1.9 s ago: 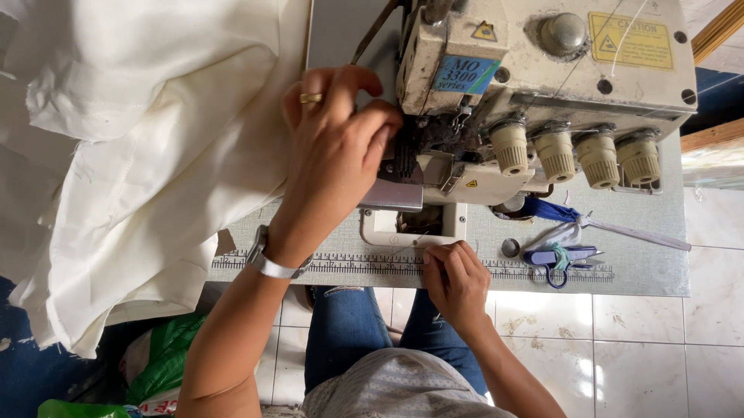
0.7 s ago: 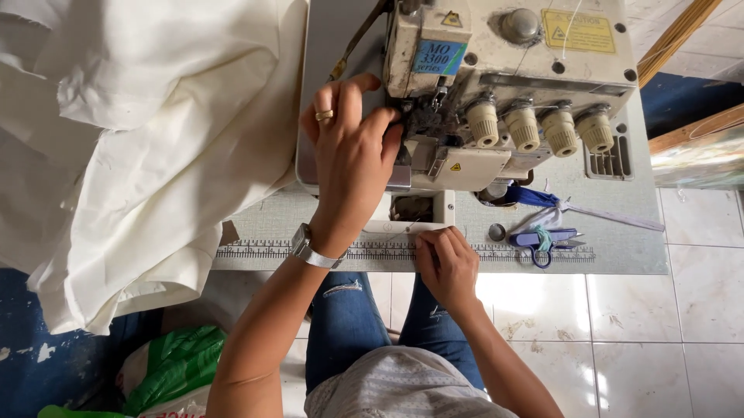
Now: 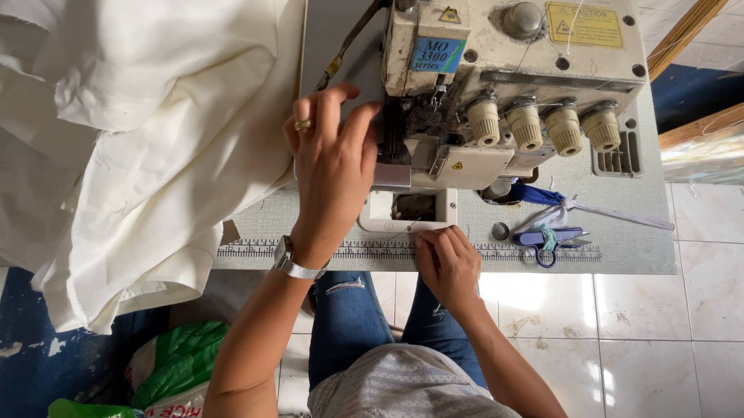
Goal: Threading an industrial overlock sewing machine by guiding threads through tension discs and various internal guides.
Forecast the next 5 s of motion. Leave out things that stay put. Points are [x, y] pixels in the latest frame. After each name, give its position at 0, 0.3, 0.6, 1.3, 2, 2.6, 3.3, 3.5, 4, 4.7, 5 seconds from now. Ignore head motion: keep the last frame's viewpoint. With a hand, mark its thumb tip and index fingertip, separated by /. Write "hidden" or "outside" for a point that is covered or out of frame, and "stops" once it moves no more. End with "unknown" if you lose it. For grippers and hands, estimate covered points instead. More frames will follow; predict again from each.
thin white needle thread: [409, 235] [411, 237] [415, 176] [383, 137] [377, 139] [373, 127] [368, 127] [362, 132] [378, 143] [390, 197] [379, 137]
left hand: [365, 132]/[374, 112] [385, 130]/[381, 123] [373, 126]/[371, 128] [359, 127]/[361, 112] [339, 120]/[348, 131] [340, 123]/[347, 135] [345, 119]/[351, 130] [347, 118]/[351, 124] [339, 121]/[348, 132] [339, 111]/[344, 121] [340, 114]/[345, 124]
right hand: [419, 238]/[419, 238] [424, 239]/[423, 239] [418, 187]/[420, 171] [388, 147]/[389, 130] [391, 133]/[399, 159] [399, 135]/[387, 112] [405, 130]/[400, 130] [397, 127]/[398, 149] [395, 134]/[408, 147] [405, 198]/[424, 208] [404, 138]/[414, 151]

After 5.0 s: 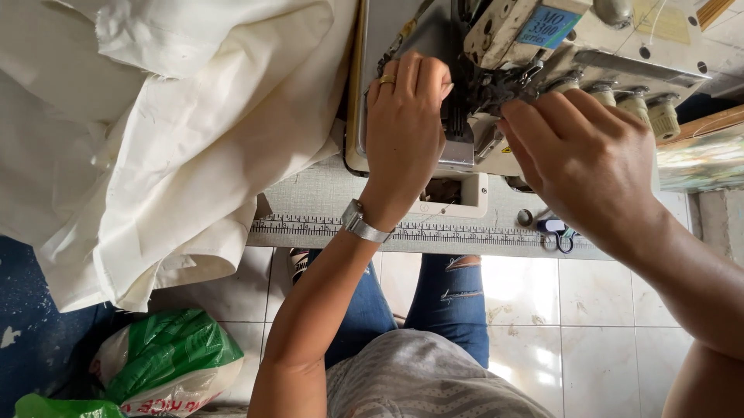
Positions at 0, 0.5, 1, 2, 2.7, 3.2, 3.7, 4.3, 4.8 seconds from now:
metal presser foot arm: [413, 23] [413, 23] [413, 23] [413, 23] [413, 23] [413, 23] [413, 23] outside outside
thin white needle thread: [477, 107] [472, 73] [451, 78] [450, 62] [450, 53] [450, 57] [449, 58] [441, 65] [439, 62]
left hand: [434, 80]/[439, 90] [471, 70]/[468, 78] [440, 80]/[450, 84] [457, 53]/[460, 58] [453, 38]/[458, 45] [454, 37]/[460, 44] [451, 34]/[454, 43] [441, 28]/[442, 39] [439, 24]/[442, 37]
right hand: [507, 109]/[515, 123] [546, 231]/[542, 226] [671, 105]/[637, 106] [617, 110]/[607, 115] outside [548, 108]/[552, 84] [518, 127]/[536, 101] [534, 117]/[542, 107] [505, 133]/[524, 107]

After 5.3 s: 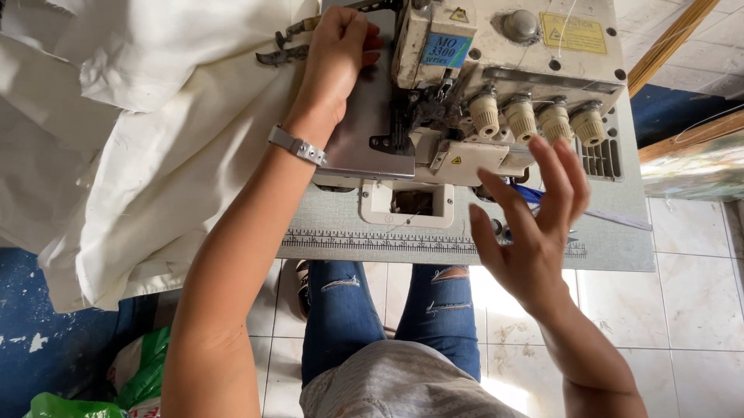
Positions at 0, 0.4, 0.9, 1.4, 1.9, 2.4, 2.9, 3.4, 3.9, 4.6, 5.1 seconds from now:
blue thread snips: [550, 232] [550, 232] [550, 232] [550, 232] [550, 232] [550, 232] [550, 232] [550, 232] [613, 218] [616, 245] [600, 229]
metal presser foot arm: [312, 24] [311, 0] outside stops
white thread: [565, 23] [565, 23] [565, 23] [565, 23] outside [583, 68] [552, 193] [519, 198] [512, 189] [521, 196] [504, 206]
thin white needle thread: [374, 49] [386, 20] [356, 63] [328, 101] stops
left hand: [362, 18]/[367, 29] [378, 1]/[373, 18] outside [319, 153]/[322, 120] [257, 247]/[268, 230] [408, 213]/[432, 205] [599, 234]/[654, 211] [586, 210]/[589, 206] [563, 199]/[566, 198] [575, 212]/[580, 208] [559, 223]/[560, 220]
right hand: [472, 198]/[477, 174] [495, 252]/[494, 233] [484, 268]/[482, 253] [567, 225]/[568, 205] [613, 48]/[606, 18] [583, 117]/[582, 108] [602, 242]/[622, 231] [563, 246]/[556, 220] [622, 236]/[634, 222] [585, 252]/[610, 222] [577, 237]/[598, 223]

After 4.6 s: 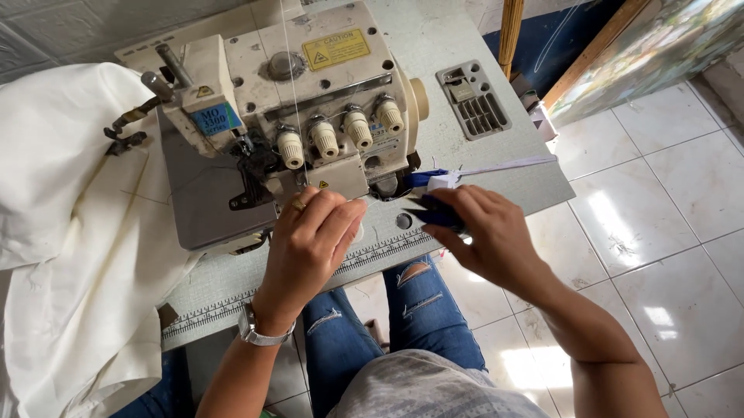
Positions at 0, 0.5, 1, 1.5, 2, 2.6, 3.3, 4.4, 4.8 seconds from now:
blue thread snips: [439, 214] [455, 195] [470, 215] stops
white thread: [363, 200] [350, 216] [333, 234] [346, 157] [333, 65] [337, 111] [331, 111] stops
left hand: [362, 210]/[365, 205] [349, 225]/[351, 222] [331, 276]/[332, 274] [312, 234]/[313, 234] [251, 174]/[258, 160] [270, 101]/[265, 90] [271, 86]/[269, 86] [280, 81]/[273, 94] [274, 80]/[275, 91]
right hand: [428, 228]/[430, 195] [446, 209]/[456, 190] [345, 265]/[311, 264] [325, 199]/[319, 198] [300, 70]/[300, 66] [314, 118]/[313, 107] [299, 110]/[313, 113] [306, 107]/[320, 115] [305, 110]/[316, 114]

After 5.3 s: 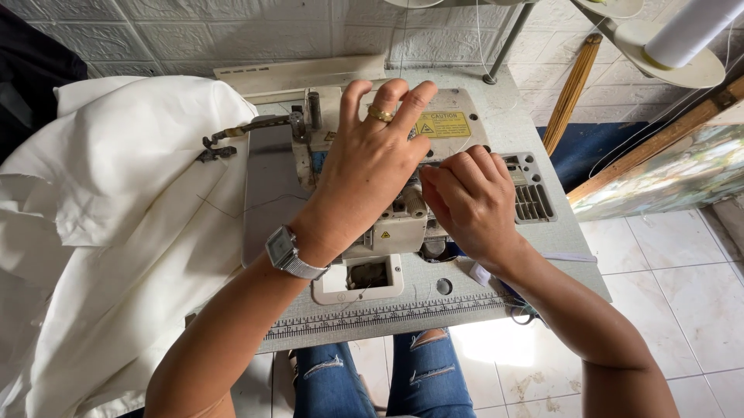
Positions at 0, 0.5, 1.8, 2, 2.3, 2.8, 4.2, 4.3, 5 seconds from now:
white thread: [422, 166] [429, 145] [419, 151] [418, 153] [423, 152] [441, 154] [424, 196] [424, 195] [414, 177]
left hand: [416, 142]/[403, 157] [425, 139]/[414, 141] [404, 151]/[399, 171] [401, 150]/[403, 170] [404, 146]/[410, 164] [423, 156]/[419, 170] [416, 194]/[404, 199] [414, 201]/[405, 200] [404, 191]/[394, 189]
right hand: [423, 170]/[429, 175] [469, 162]/[455, 147] [422, 143]/[423, 141] [418, 147]/[425, 147] [419, 151]/[420, 150] [426, 152]/[417, 152] [439, 181]/[440, 183] [438, 182]/[433, 185] [426, 164]/[432, 159]

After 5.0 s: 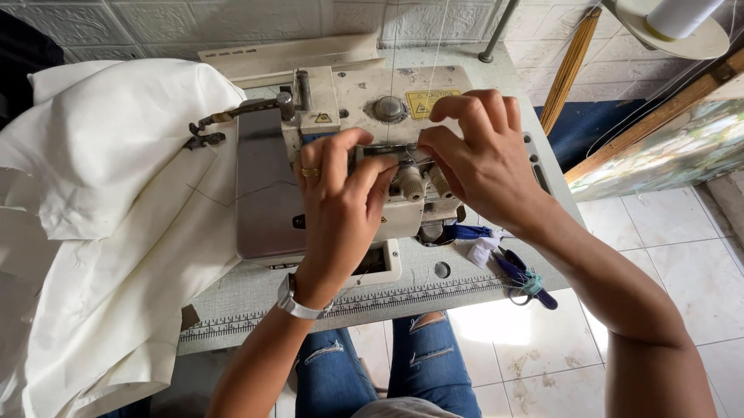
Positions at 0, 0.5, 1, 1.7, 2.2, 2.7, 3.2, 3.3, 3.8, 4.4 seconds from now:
white thread: [409, 153] [414, 171] [431, 178] [408, 182] [404, 160] [410, 147] [409, 146] [409, 145] [415, 148] [420, 151]
left hand: [399, 167]/[389, 166] [378, 226]/[380, 213] [386, 203]/[384, 210] [388, 239]/[395, 224] [385, 185]/[386, 177] [401, 155]/[397, 158] [397, 166]/[402, 155] stops
right hand: [421, 140]/[427, 134] [433, 164]/[437, 167] [461, 168]/[460, 175] [425, 152]/[433, 156] [426, 146]/[428, 153] [429, 141]/[426, 142] [426, 143]/[422, 144] [427, 142]/[421, 144] [430, 146]/[430, 148] [433, 151]/[438, 151]

